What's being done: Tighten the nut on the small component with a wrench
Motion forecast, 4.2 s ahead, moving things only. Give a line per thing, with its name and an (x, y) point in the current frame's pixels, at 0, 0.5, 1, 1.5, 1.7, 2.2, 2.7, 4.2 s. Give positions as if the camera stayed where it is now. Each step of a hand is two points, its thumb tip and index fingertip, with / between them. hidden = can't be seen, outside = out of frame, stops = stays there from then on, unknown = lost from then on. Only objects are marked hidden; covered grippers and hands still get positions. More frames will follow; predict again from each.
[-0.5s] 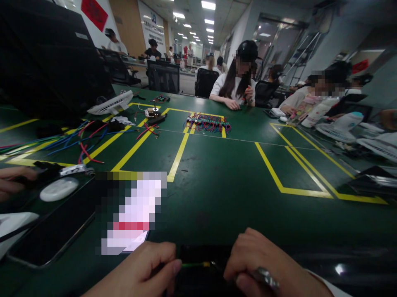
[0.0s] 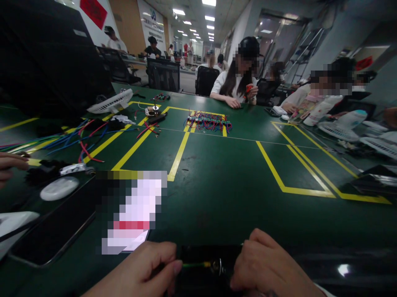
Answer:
silver open-end wrench: (242, 279) (248, 275) (254, 282) (249, 282) (251, 269) (243, 287) (248, 284) (259, 280)
right hand: (226, 290)/(228, 293) (193, 284)/(201, 269) (198, 296)/(203, 284) (216, 286)/(215, 293) (240, 270)/(236, 290) (231, 292)/outside (237, 287)/outside (196, 269)/(203, 262)

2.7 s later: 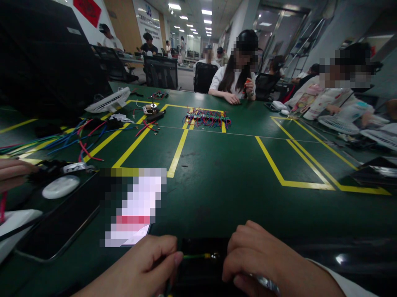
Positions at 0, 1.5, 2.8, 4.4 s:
silver open-end wrench: (247, 272) (256, 268) (241, 273) (253, 254)
right hand: (236, 275)/(230, 295) (195, 259)/(202, 253) (227, 281)/(227, 285) (191, 272)/(200, 259)

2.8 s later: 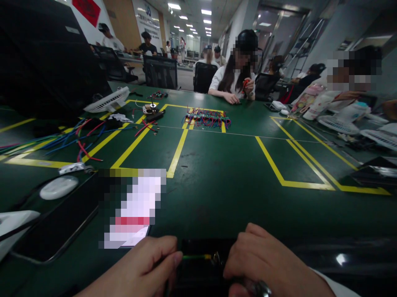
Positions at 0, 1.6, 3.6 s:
silver open-end wrench: (242, 276) (255, 256) (260, 256)
right hand: (228, 283)/(228, 287) (192, 275)/(201, 261) (237, 248)/(239, 260)

